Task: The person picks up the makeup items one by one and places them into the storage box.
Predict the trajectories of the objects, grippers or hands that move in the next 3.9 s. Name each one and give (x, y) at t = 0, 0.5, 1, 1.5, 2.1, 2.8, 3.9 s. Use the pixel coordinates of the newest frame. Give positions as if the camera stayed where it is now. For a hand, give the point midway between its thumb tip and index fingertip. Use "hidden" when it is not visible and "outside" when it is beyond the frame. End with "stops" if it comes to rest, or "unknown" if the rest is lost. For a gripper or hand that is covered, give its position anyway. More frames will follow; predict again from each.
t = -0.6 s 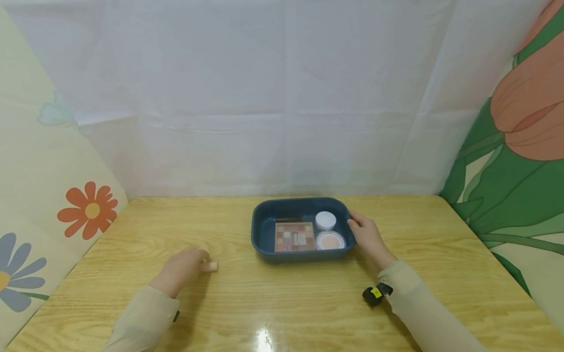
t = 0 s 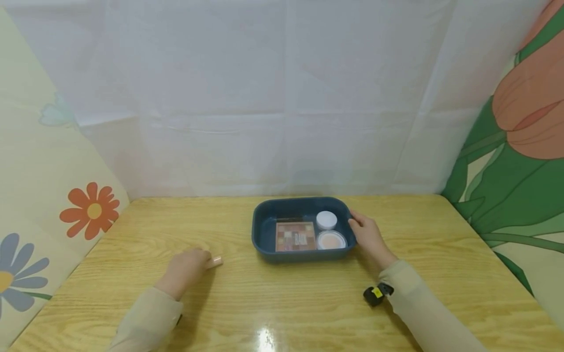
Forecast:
small beige makeup tube: (213, 262) (221, 255) (227, 247) (232, 241) (237, 234) (250, 230) (264, 219)
left hand: (209, 267) (218, 265) (222, 259) (227, 253) (233, 248) (246, 243) (266, 232)

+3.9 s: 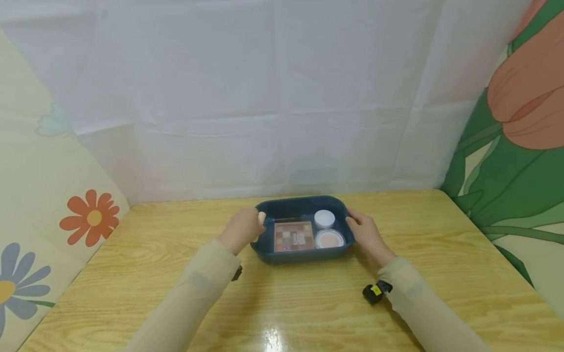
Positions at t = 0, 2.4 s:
small beige makeup tube: (261, 220) (267, 235)

